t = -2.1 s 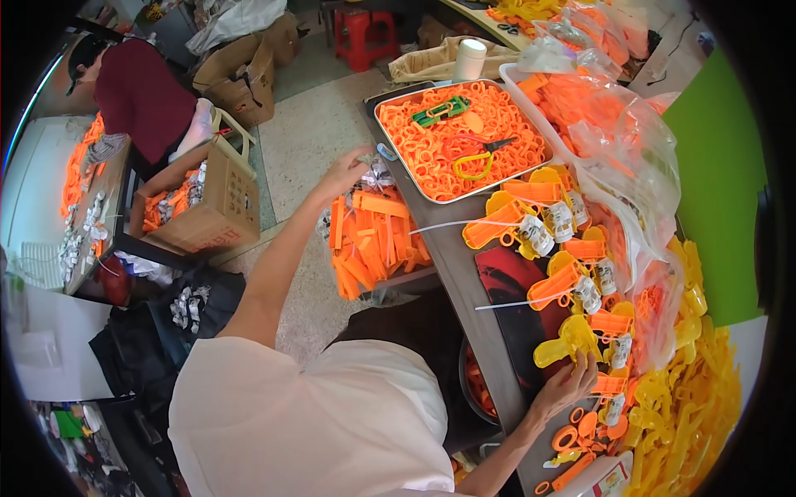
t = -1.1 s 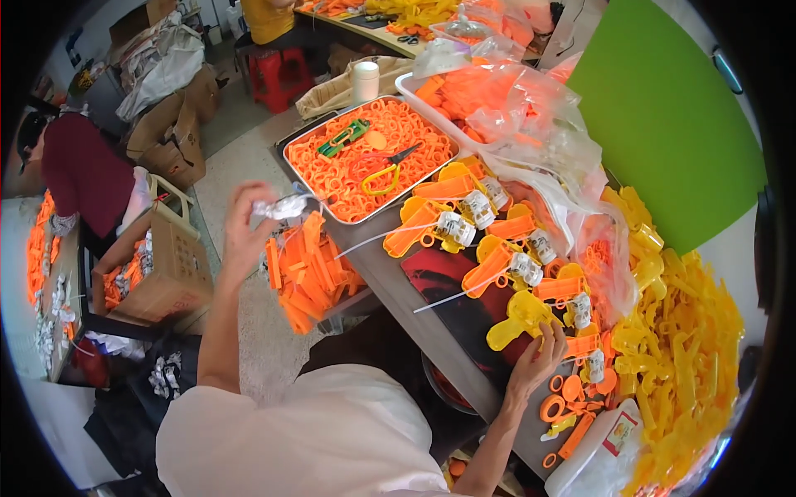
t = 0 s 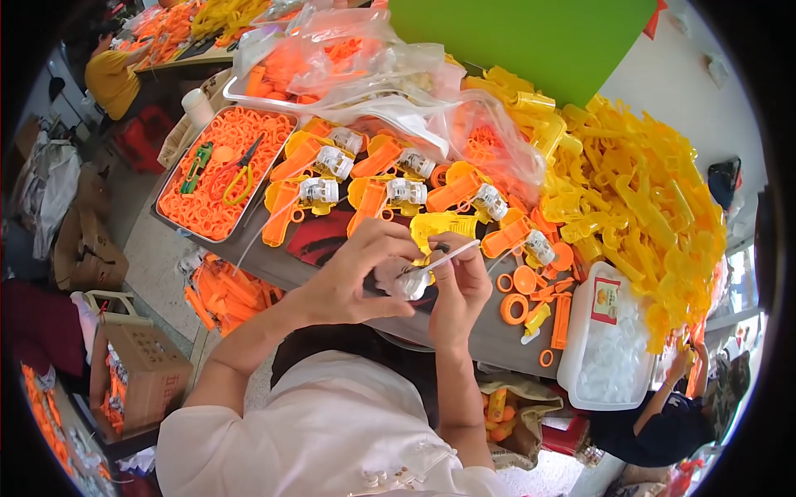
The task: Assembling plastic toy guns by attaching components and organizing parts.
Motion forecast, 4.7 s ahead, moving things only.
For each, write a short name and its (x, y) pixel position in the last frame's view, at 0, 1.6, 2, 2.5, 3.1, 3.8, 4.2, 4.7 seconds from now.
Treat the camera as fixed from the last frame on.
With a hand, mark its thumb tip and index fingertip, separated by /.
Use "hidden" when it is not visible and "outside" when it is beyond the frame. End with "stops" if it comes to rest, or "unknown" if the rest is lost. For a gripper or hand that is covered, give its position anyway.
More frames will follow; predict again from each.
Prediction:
yellow toy gun shell: (442, 229) (442, 229) (433, 240) (446, 241) (435, 243) (451, 249) stops
white motor mechanism with tube: (405, 280) (495, 312) (470, 302) (470, 302) (466, 287) (473, 280) (452, 244) (466, 280)
orange gun grip housing: hidden hidden hidden hidden hidden (493, 301) (501, 297) (507, 265)
left hand: (412, 294)/(415, 255) (427, 231)/(435, 210) (423, 247)/(429, 225) (432, 248)/(438, 232) (428, 257)/(430, 248) (463, 291)/(475, 270) (435, 262)/(433, 232) (436, 305)/(456, 298)
right hand: (437, 255)/(436, 249) (473, 273)/(473, 278) (451, 266)/(450, 272) (452, 266)/(455, 271) (462, 259)/(475, 256) (496, 316)/(508, 303) (503, 313)/(518, 305) (515, 280)/(529, 269)

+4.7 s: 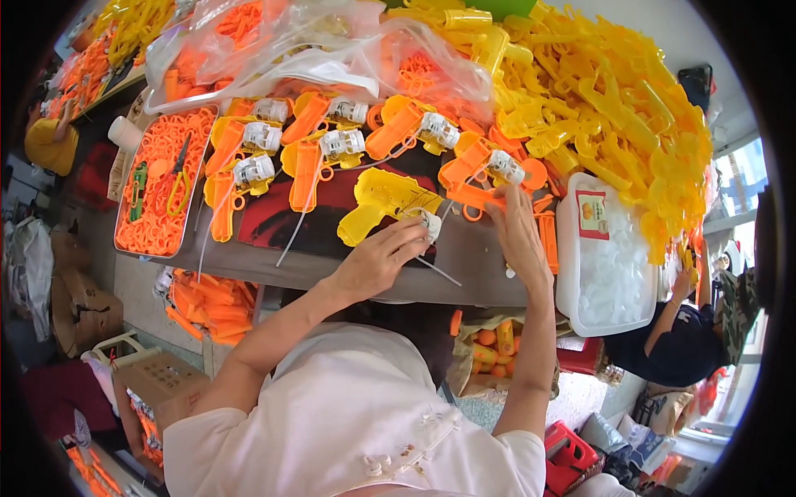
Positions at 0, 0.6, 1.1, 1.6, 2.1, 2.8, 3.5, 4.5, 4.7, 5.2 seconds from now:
yellow toy gun shell: (388, 199) (388, 199) (387, 191) (388, 186) (386, 186) (397, 194) (400, 196) (389, 201) (403, 221) (398, 218)
white motor mechanism with tube: (423, 225) (398, 235) (398, 235) (398, 235) (398, 235) (411, 226) (416, 226) (427, 221) (415, 203) (393, 199)
orange gun grip housing: (475, 196) (374, 222) (376, 213) (384, 208) (388, 206) (367, 204) (372, 196) hidden hidden hidden
left hand: (407, 255)/(425, 243) (372, 217)/(372, 200) (365, 208)/(369, 194) (380, 225)/(375, 195) (383, 227)/(380, 195) (374, 221)/(370, 190) (375, 211)/(373, 199) (412, 211)/(441, 188) (405, 208)/(426, 179) (390, 208)/(406, 176)
right hand: (487, 211)/(500, 196) (373, 282)/(353, 276) (417, 213)/(417, 193) (410, 210)/(409, 191) (410, 204)/(404, 186) (424, 231)/(428, 214) (418, 233)/(418, 214) (426, 231)/(439, 209) (424, 228)/(438, 206) (405, 212)/(409, 210)

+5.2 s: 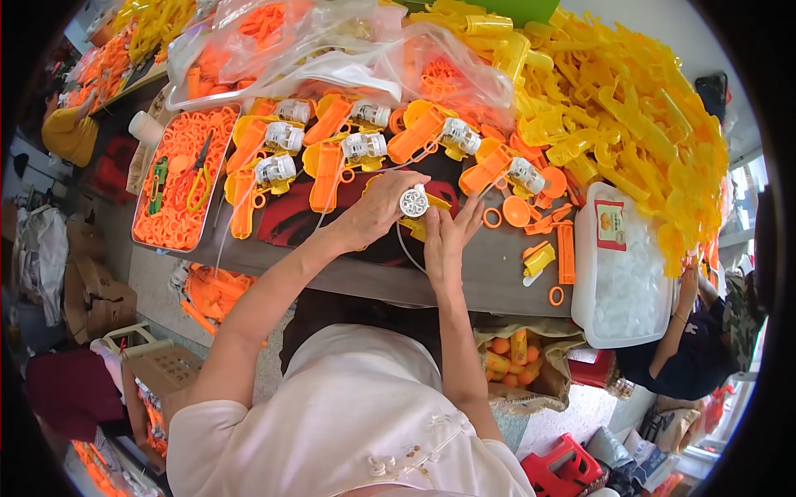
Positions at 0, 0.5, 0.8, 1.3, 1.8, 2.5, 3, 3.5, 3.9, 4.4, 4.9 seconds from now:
yellow toy gun shell: (417, 221) (414, 221) (417, 222) (421, 214) (424, 209) (413, 211) (414, 204) (412, 201) stops
white motor mechanism with tube: (413, 201) (427, 209) (429, 208) (423, 194) (436, 197) (432, 213) (426, 208) (426, 204) stops
orange gun grip housing: hidden hidden hidden (360, 231) (376, 228) (382, 219) (397, 204) stops
left hand: (409, 211)/(426, 180) (414, 212)/(434, 188) (416, 213)/(436, 187) (411, 208)/(430, 176) (421, 205)/(442, 181) (406, 190)/(419, 167) (410, 218)/(411, 200) (409, 223)/(410, 208) (411, 221)/(409, 203) stops
right hand: (424, 215)/(427, 214) (417, 219)/(434, 200) (427, 229)/(452, 206) (417, 239)/(451, 189) (428, 228)/(460, 182) (427, 243)/(452, 205) (430, 236)/(437, 205) (432, 222)/(439, 200) (431, 222)/(440, 199) stops

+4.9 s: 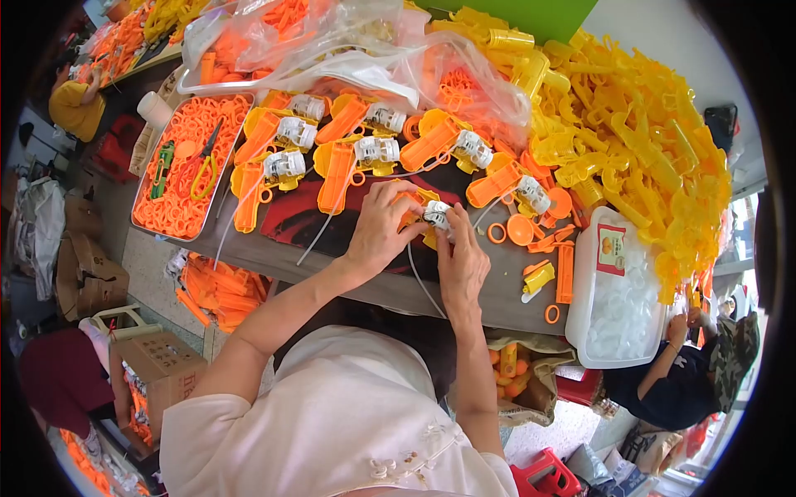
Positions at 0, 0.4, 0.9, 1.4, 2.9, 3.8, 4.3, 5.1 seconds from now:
yellow toy gun shell: (419, 206) (418, 204) (408, 201) (406, 202) (420, 224) (412, 216) (414, 235) (411, 228)
orange gun grip housing: (408, 209) (407, 207) (387, 219) (400, 211) (372, 235) (365, 232) hidden hidden
left hand: (419, 227)/(416, 212) (422, 229)/(421, 220) (423, 233)/(425, 223) (410, 245)/(426, 228) (414, 216)/(446, 193) (417, 209)/(441, 192) (408, 228)/(432, 209) (402, 234)/(418, 220)
right hand: (441, 230)/(452, 213) (440, 230)/(450, 212) (439, 232)/(448, 211) (440, 230)/(451, 212) (425, 242)/(468, 194) (422, 226)/(466, 185) (439, 254)/(459, 223) (502, 216)/(523, 192)

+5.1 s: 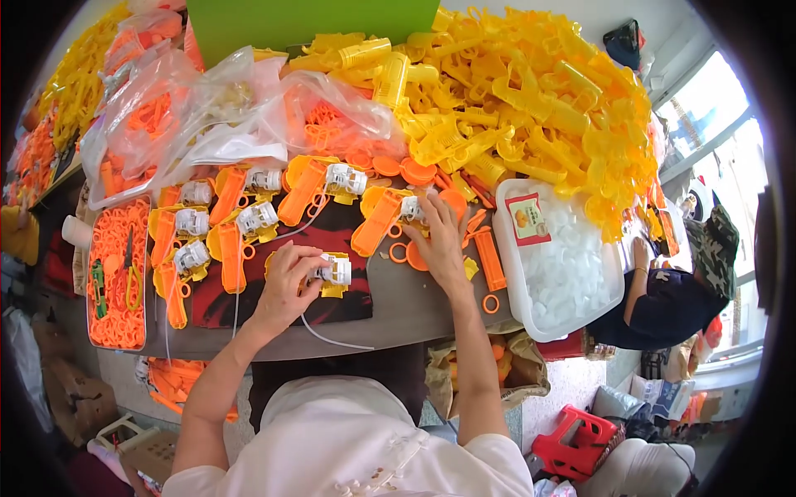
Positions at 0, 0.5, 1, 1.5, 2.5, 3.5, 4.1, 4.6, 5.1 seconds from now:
yellow toy gun shell: (318, 276) (320, 279) (318, 278) (322, 279) (302, 268) stops
handful of orange trigger rings: hidden hidden hidden hidden hidden (131, 216) (92, 209) (278, 199) (460, 264)
orange rectangular cover: (490, 260) (490, 260) (490, 260) (490, 260) (490, 260) (490, 260) (490, 260) (490, 260) (484, 224)
small yellow plastic part: (469, 267) (469, 267) (469, 267) (469, 267) (469, 267) (469, 267) (469, 267) (469, 267) (470, 245)
left hand: (315, 284)/(322, 266) (318, 284)/(325, 267) (320, 286)/(324, 267) (323, 285)/(329, 267) (174, 283)/(165, 272) (147, 222)/(130, 195) (96, 201)/(88, 196) (292, 206)/(285, 184) (446, 268)/(460, 246)
right hand: (408, 229)/(421, 198) (431, 187)/(431, 184) (447, 147)/(440, 138) (429, 165)/(420, 148) (342, 229)/(333, 220) (444, 294)/(434, 284) (433, 292)/(429, 280) (436, 272)/(432, 252) (455, 278)/(481, 251)

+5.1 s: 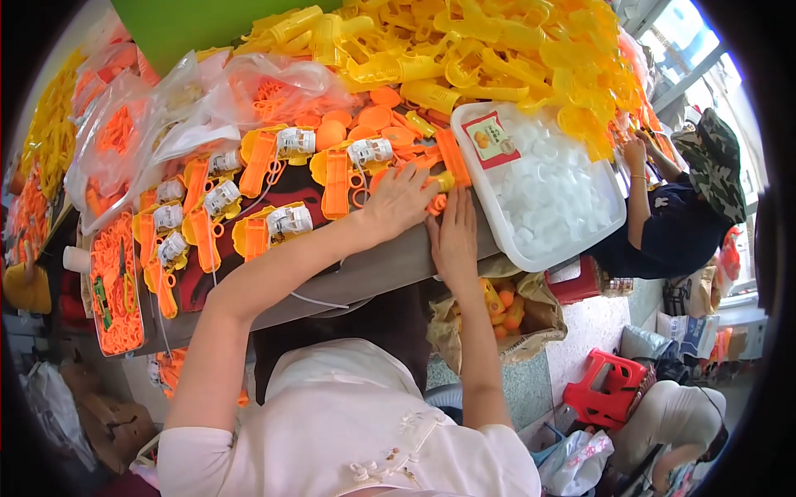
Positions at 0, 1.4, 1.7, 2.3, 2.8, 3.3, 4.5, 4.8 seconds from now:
yellow toy gun shell: (264, 229) (276, 232) (276, 231) (284, 229) (278, 230) (280, 245) (299, 261) (410, 250)
white motor mechanism with tube: (289, 221) (297, 220) (300, 220) (305, 220) (295, 221) (311, 240) (328, 260) (436, 254)
orange gun grip housing: (255, 240) (259, 251) (262, 250) (272, 265) (267, 247) (268, 260) (286, 276) (392, 254)
orange trigger ring: hidden (318, 260) (289, 253) (288, 253) (288, 253) (290, 273) (303, 290) (406, 277)
orange rectangular cover: (453, 158) (436, 132) stops
small yellow plastic part: (442, 181) (429, 165) stops
left hand: (422, 211)/(431, 185) (271, 245)/(261, 240) (273, 245)/(263, 241) (290, 236)/(266, 228) (292, 264)/(271, 246) (291, 292)/(274, 260) (290, 306)/(291, 270) (388, 295)/(395, 263)
right hand: (434, 220)/(456, 188) (329, 273)/(322, 263) (294, 264)/(288, 249) (305, 274)/(289, 251) (296, 236)/(292, 203) (356, 250)/(365, 240) (369, 263)/(379, 244) (446, 289)/(459, 274)

